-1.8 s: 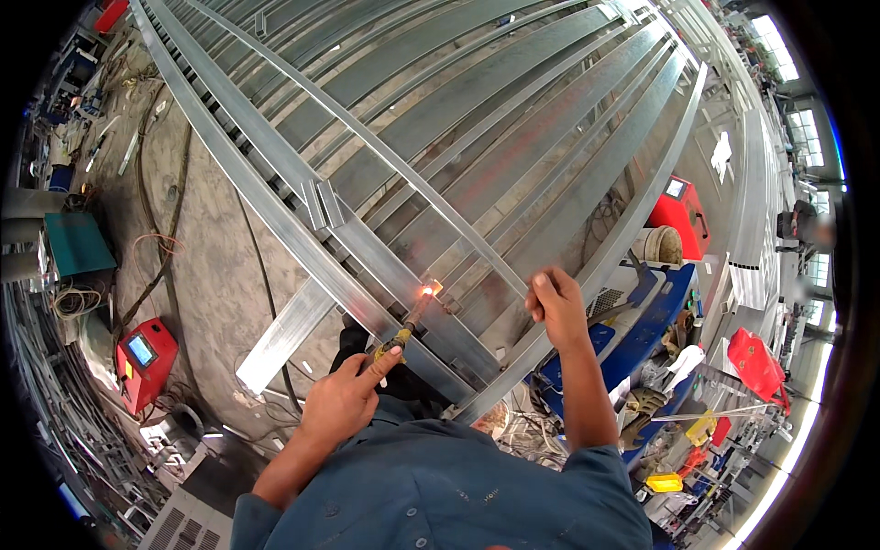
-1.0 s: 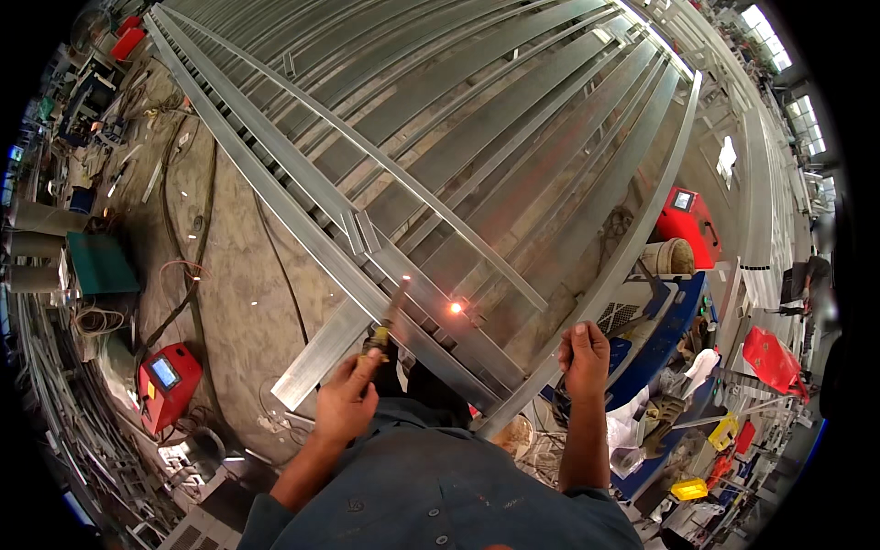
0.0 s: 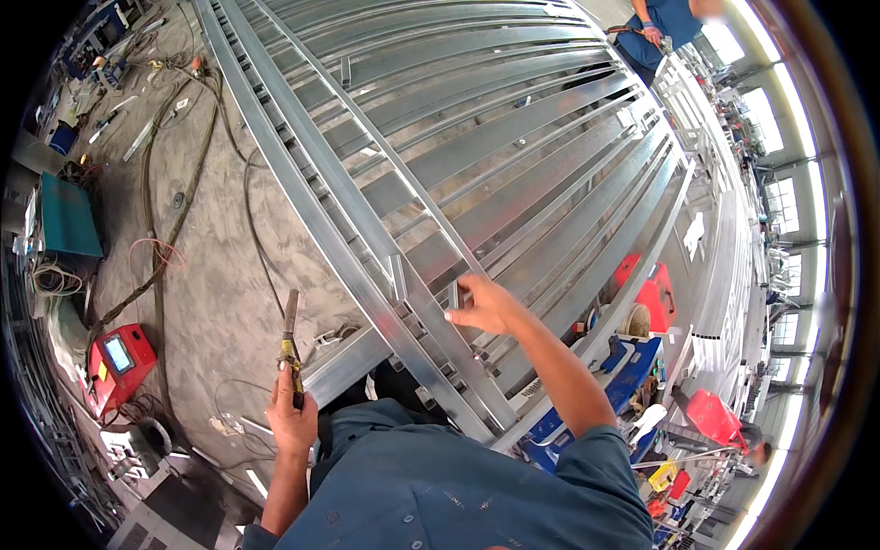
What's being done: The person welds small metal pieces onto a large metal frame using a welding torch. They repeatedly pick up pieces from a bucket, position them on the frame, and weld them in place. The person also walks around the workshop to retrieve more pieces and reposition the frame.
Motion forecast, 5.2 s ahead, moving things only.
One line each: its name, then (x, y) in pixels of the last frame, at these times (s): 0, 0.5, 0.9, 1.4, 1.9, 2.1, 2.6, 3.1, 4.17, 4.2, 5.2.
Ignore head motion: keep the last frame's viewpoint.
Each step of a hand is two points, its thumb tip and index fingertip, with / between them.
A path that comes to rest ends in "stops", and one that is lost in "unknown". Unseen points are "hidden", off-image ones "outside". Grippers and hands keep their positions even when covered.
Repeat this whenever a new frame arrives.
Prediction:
welding torch: (290, 352) (325, 351) (333, 347) (332, 345) (331, 350) (336, 353) (372, 358) (409, 354) stops
left hand: (303, 395)/(284, 360) (332, 394)/(323, 358) (339, 391)/(331, 355) (335, 390)/(327, 354) (333, 398)/(324, 359) (337, 404)/(329, 362) (363, 406)/(366, 363) (388, 402)/(404, 359) (391, 396)/(411, 354) (391, 396)/(411, 354) (396, 399)/(418, 359)
right hand: (447, 314)/(456, 285) (443, 312)/(450, 309) (449, 312)/(447, 305) (448, 310)/(445, 309) (447, 311)/(442, 309) (447, 311)/(443, 309) (446, 310)/(442, 308) (446, 311)/(444, 309) (446, 313)/(444, 308) (446, 313)/(444, 307) (456, 313)/(460, 314)

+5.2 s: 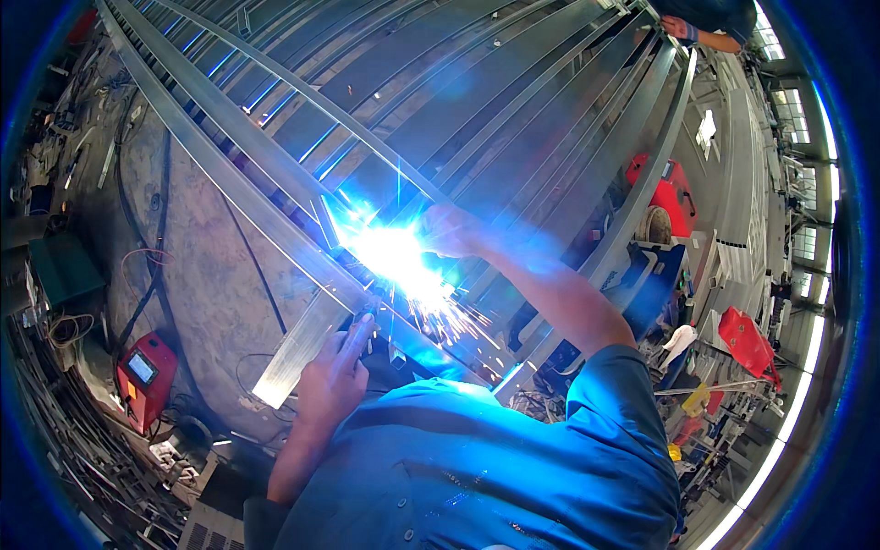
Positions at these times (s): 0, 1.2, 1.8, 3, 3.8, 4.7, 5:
welding torch: (364, 311) (376, 307) (374, 313) (329, 314) (261, 313) (242, 310) (247, 311)
short square metal tube piece: (326, 223) (326, 223) (326, 223) (326, 223) (326, 223) (361, 139) (393, 207)
left hand: (356, 364)/(368, 316) (357, 365)/(372, 319) (356, 365)/(371, 319) (326, 375)/(322, 327) (276, 368)/(248, 327) (264, 363)/(235, 323) (269, 361)/(240, 321)
right hand: (418, 249)/(425, 248) (407, 251)/(405, 248) (436, 227)/(419, 232) (438, 218)/(426, 211) (160, 500)/(159, 475) (350, 156)/(365, 137) (385, 218)/(397, 200)

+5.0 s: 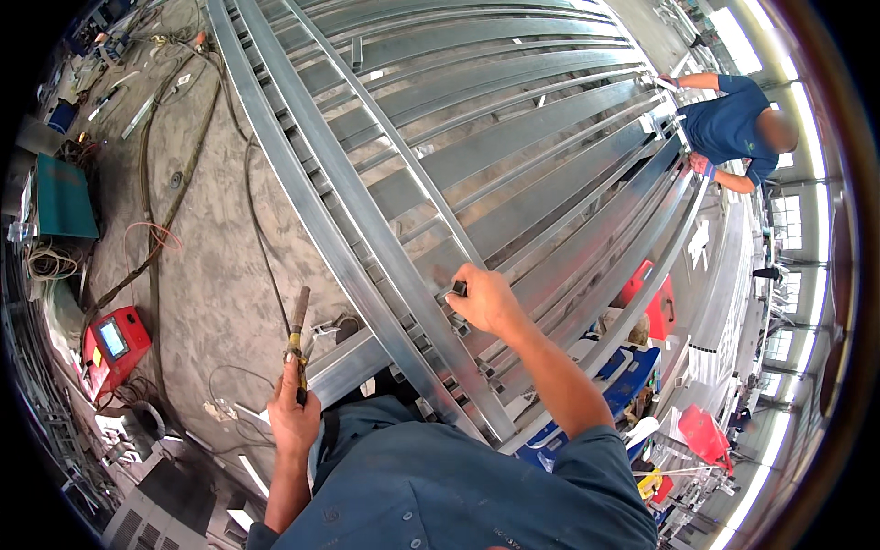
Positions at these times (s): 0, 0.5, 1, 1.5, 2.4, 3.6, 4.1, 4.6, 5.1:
welding torch: (296, 344) (309, 347) (306, 350) (342, 356) (366, 351) (362, 339) (346, 337) (364, 345) (366, 342)
short square metal tube piece: (458, 287) (443, 300) (441, 300) (439, 297) (440, 301) (443, 304) stops
left hand: (305, 396)/(288, 353) (318, 398)/(305, 356) (313, 399)/(299, 358) (338, 409)/(334, 363) (354, 404)/(360, 355) (353, 389)/(359, 342) (343, 387)/(350, 334) (358, 391)/(369, 334) (360, 391)/(368, 331)
right hand: (448, 294)/(459, 281) (446, 307)/(444, 293) (440, 298)/(437, 296) (436, 298)/(435, 296) (438, 299)/(435, 297) (443, 311)/(441, 307) (440, 311)/(440, 311) (450, 317)/(445, 307) (452, 316)/(447, 307)

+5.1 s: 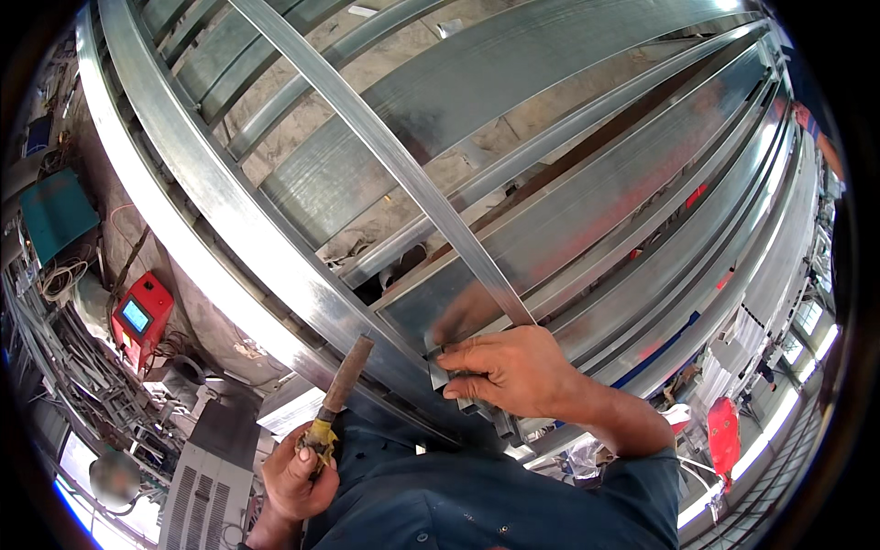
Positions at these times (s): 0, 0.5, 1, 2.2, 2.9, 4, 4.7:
welding torch: (326, 417) (324, 415) (327, 412) (317, 440) (384, 434) (379, 439) (383, 432)
short square metal tube piece: (439, 373) (438, 370) (436, 369) (427, 361) (443, 348) hidden (445, 348)
left hand: (330, 460)/(310, 447) (329, 459)/(310, 446) (330, 455)/(311, 440) (326, 482)/(307, 460) (362, 473)/(373, 455) (371, 466)/(388, 445) (367, 473)/(374, 456)
right hand: (449, 394)/(449, 362) (448, 392)/(450, 364) (442, 389)/(443, 360) (424, 372)/(436, 345) (440, 357)/(449, 332) (467, 332)/(454, 331) (447, 351)/(454, 331)

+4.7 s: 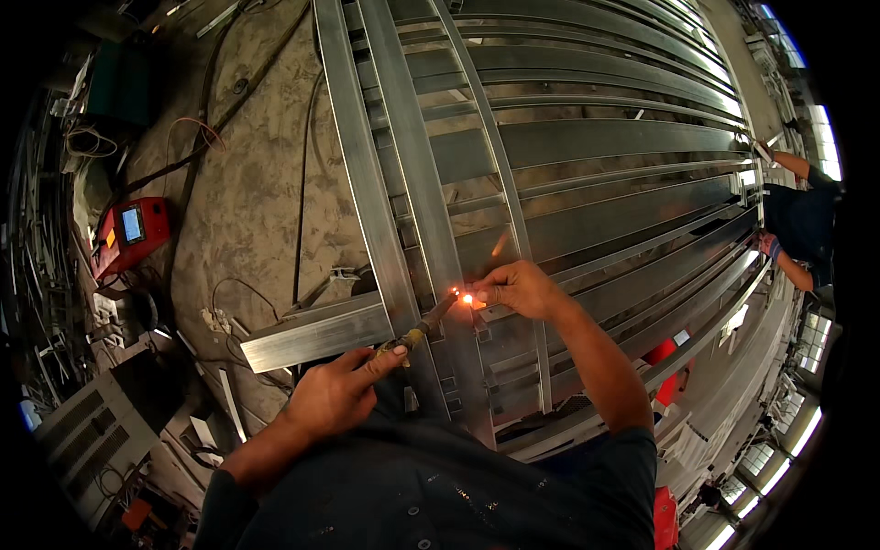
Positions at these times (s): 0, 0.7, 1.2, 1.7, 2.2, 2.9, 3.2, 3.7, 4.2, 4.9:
welding torch: (415, 335) (430, 339) (417, 348) (405, 343) (372, 324) (329, 298) (277, 473) hidden hidden (292, 444)
left hand: (369, 391)/(404, 349) (375, 392)/(418, 353) (377, 387)/(415, 353) (360, 391)/(390, 355) (276, 343)/(268, 301) (272, 379)/(273, 351) (239, 476)/(271, 487) outside outside (264, 451)/(292, 449)
right hand: (475, 295)/(477, 293) (476, 294)/(477, 291) (485, 295)/(482, 291) (478, 294)/(477, 290) (137, 347)/(151, 317) (212, 471)/(228, 457) (402, 509)/(401, 496) (403, 475)/(399, 469) (353, 479)/(355, 476) (365, 465)/(366, 462)

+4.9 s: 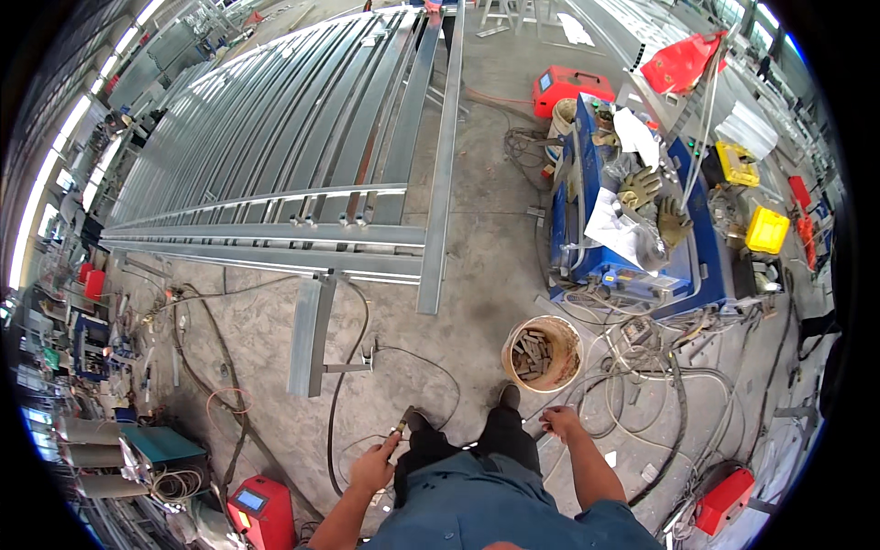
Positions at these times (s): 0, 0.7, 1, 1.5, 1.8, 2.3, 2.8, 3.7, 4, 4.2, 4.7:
welding torch: (396, 432) (453, 414) (439, 400) (429, 397) (428, 394) (432, 393) (451, 399) (349, 430) (215, 400) (170, 353) (220, 197)
handful of short metal tube pieces: hidden hidden hidden hidden hidden (523, 363) (547, 344) (374, 463) (324, 433) (293, 413) (280, 369)
short square metal tube piece: hidden hidden hidden hidden hidden hidden hidden hidden (239, 412) (186, 374) (228, 213)
left hand: (391, 465)/(400, 435) (444, 438)/(449, 414) (436, 421)/(438, 403) (430, 416)/(428, 399) (429, 414)/(428, 396) (433, 413)/(431, 397) (448, 425)/(451, 402) (346, 457)/(356, 448) (244, 425)/(234, 413) (197, 376)/(187, 366) (230, 221)/(231, 215)
right hand: (543, 417)/(542, 416) (536, 379)/(544, 371) (522, 359)/(542, 343) (520, 358)/(538, 346) (523, 355)/(538, 345) (528, 355)/(535, 347) (545, 360)/(551, 351) (378, 469)/(378, 455) (319, 437)/(322, 418) (291, 420)/(292, 404) (281, 366)/(283, 359)

